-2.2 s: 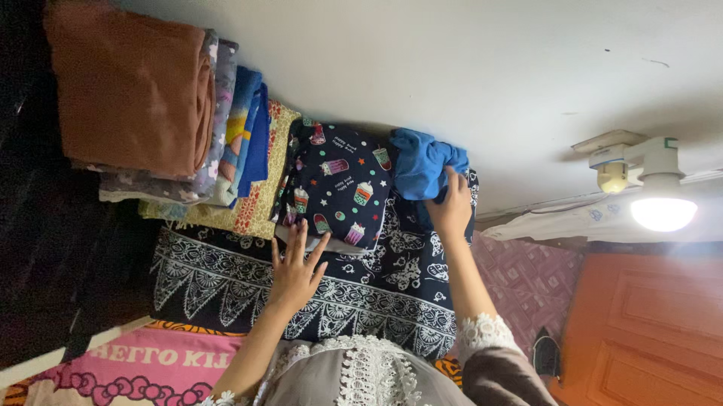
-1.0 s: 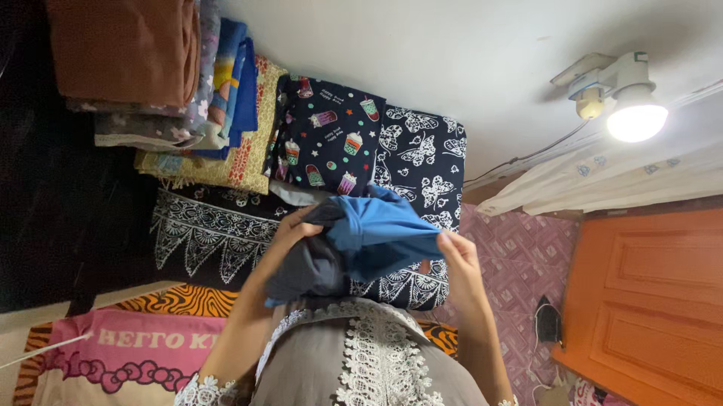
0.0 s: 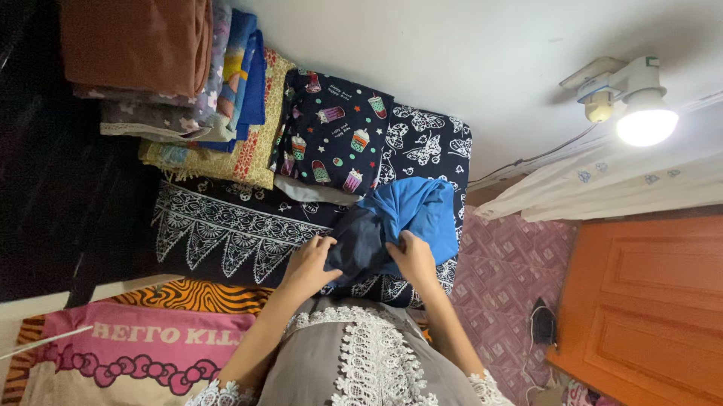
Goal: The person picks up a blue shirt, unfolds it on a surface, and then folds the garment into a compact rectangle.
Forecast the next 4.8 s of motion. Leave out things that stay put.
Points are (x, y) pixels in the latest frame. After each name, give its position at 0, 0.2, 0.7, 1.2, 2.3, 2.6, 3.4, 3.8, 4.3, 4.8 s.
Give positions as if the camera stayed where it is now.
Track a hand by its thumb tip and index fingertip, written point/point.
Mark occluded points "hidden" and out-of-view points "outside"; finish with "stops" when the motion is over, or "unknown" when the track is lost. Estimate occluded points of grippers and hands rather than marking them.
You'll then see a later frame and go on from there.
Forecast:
blue shirt with dark grey trim: (395, 226) (395, 229) (379, 221) (365, 229) (358, 230) (377, 215) (377, 227) (372, 236) (361, 245) (347, 232)
left hand: (339, 272)/(333, 243) (342, 260)/(335, 245) (345, 240)/(342, 222) (307, 221)/(317, 216) (272, 211)/(277, 207) (213, 186)/(233, 189) (352, 238)/(343, 217) (335, 237)/(343, 221) (326, 251)/(353, 249) (292, 228)/(314, 212)
right hand: (387, 246)/(398, 241) (417, 226)/(411, 223) (422, 225)/(433, 189) (351, 251)/(357, 207) (407, 218)/(401, 218) (538, 221)/(520, 206) (395, 233)/(395, 211) (397, 235)/(393, 213) (387, 226)/(402, 189) (347, 261)/(345, 250)

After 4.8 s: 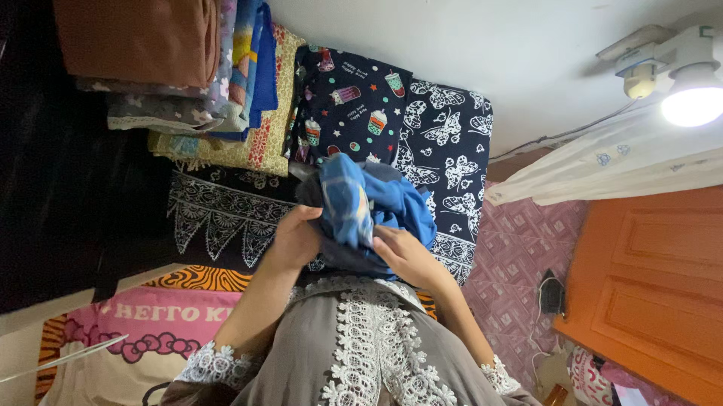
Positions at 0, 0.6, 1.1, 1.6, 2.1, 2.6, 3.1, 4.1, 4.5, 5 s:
blue shirt with dark grey trim: (371, 214) (386, 220) (446, 209) (407, 218) (370, 202) (360, 200) (366, 208) (382, 202) (406, 178) (399, 146)
left hand: (315, 211)/(335, 194) (364, 196)/(374, 194) (359, 217)/(359, 204) (235, 197)/(239, 195) (285, 183)/(261, 175) (263, 175)/(266, 182) (288, 215)/(285, 211) (211, 156)/(211, 147) (85, 85)/(60, 68) (284, 37)/(314, 32)
right hand: (371, 244)/(368, 233) (426, 226)/(419, 213) (559, 224)/(524, 184) (597, 228)/(588, 215) (462, 199)/(466, 189) (461, 171)/(464, 171) (467, 202)/(453, 203) (589, 222)/(582, 216) (647, 259)/(722, 241) (551, 154)/(567, 139)

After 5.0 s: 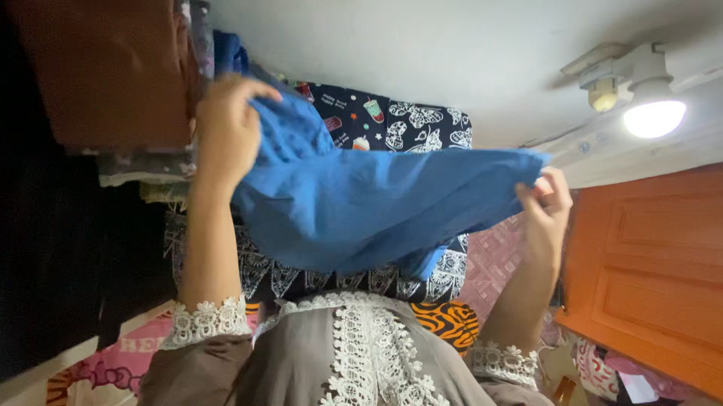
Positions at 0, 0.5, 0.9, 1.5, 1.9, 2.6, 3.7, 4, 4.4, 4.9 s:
blue shirt with dark grey trim: (367, 197) (373, 160) (364, 170) (383, 190) (373, 191) (376, 205) (366, 202) (366, 192) (375, 173) (369, 154)
left hand: (244, 111)/(273, 103) (315, 85)/(297, 37) (291, 232)/(273, 218) (256, 229)/(250, 236) (291, 284)/(276, 280) (252, 278)/(253, 275) (245, 311)/(251, 301) (260, 283)/(266, 269) (288, 204)/(294, 186) (286, 185)/(258, 161)
right hand: (516, 187)/(528, 172) (512, 143)/(530, 122) (423, 238)/(445, 239) (527, 241)/(518, 245) (449, 280)/(481, 283) (520, 283)/(516, 281) (492, 287)/(495, 282) (499, 263)/(496, 262) (501, 222)/(495, 224) (474, 190)/(472, 195)

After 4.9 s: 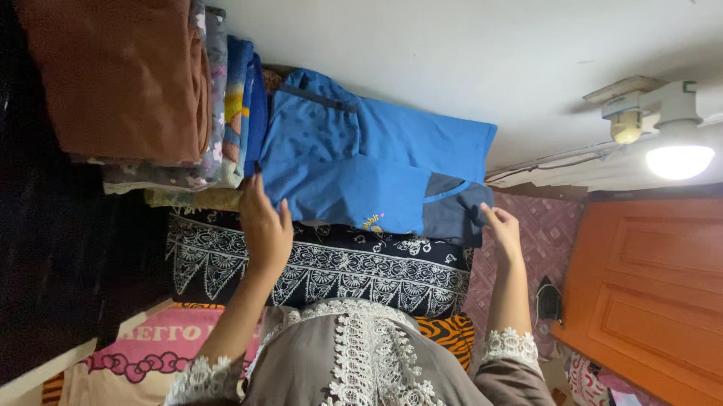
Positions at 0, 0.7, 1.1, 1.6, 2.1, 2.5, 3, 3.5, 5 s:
blue shirt with dark grey trim: (375, 167) (372, 166) (372, 175) (377, 231) (372, 246) stops
left hand: (286, 199)/(258, 174) (247, 211)/(244, 210) (241, 212)/(245, 216) (217, 299)/(217, 297) (239, 313)/(228, 318) (248, 306)/(229, 301) (338, 319)/(352, 294) (281, 293)/(262, 278) (251, 283)/(227, 280)
right hand: (482, 207)/(480, 211) (488, 227)/(488, 228) (525, 228)/(517, 228) (512, 307)/(519, 315) (497, 322)/(501, 315) (479, 306)/(476, 311) (486, 297)/(484, 295) (484, 295)/(478, 297) (487, 295)/(484, 296)

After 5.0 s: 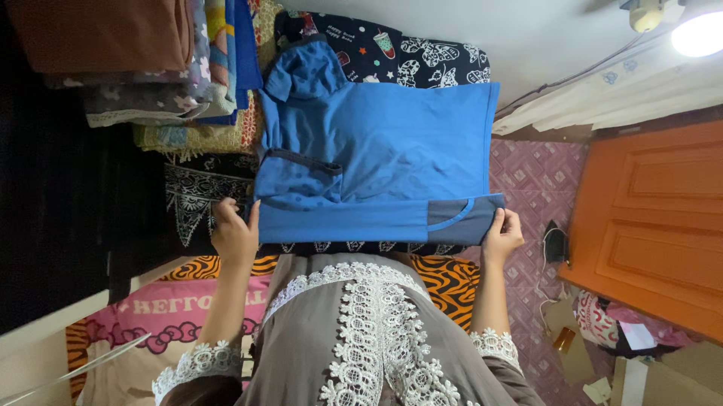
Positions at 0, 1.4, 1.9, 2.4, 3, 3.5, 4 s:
left hand: (259, 202)/(235, 200) (305, 219)/(312, 206) (313, 226)/(329, 208) (294, 210)/(290, 178) (307, 221)/(306, 189) (306, 218)/(308, 185) (353, 227)/(363, 204)
right hand: (499, 209)/(496, 212) (365, 184)/(369, 168) (297, 149)/(296, 139) (299, 207)/(298, 175) (305, 218)/(307, 185) (450, 216)/(467, 194) (500, 212)/(504, 217)

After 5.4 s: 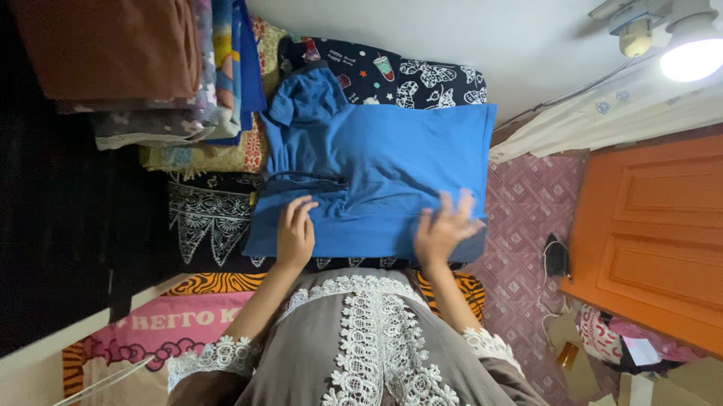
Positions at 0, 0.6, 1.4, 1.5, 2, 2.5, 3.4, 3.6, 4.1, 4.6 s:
left hand: (313, 217)/(318, 202) (279, 216)/(269, 185) (291, 230)/(286, 194) (292, 230)/(286, 195) (292, 228)/(284, 193) (291, 197)/(265, 182) (280, 241)/(276, 217) (280, 250)/(279, 228) (306, 226)/(306, 198) (292, 219)/(276, 190)
right hand: (426, 210)/(444, 193) (371, 218)/(380, 189) (415, 219)/(434, 196) (442, 215)/(462, 197) (336, 199)/(343, 178) (331, 181)/(330, 171) (342, 237)/(344, 230) (335, 247)/(340, 240) (311, 228)/(313, 196) (395, 210)/(417, 195)

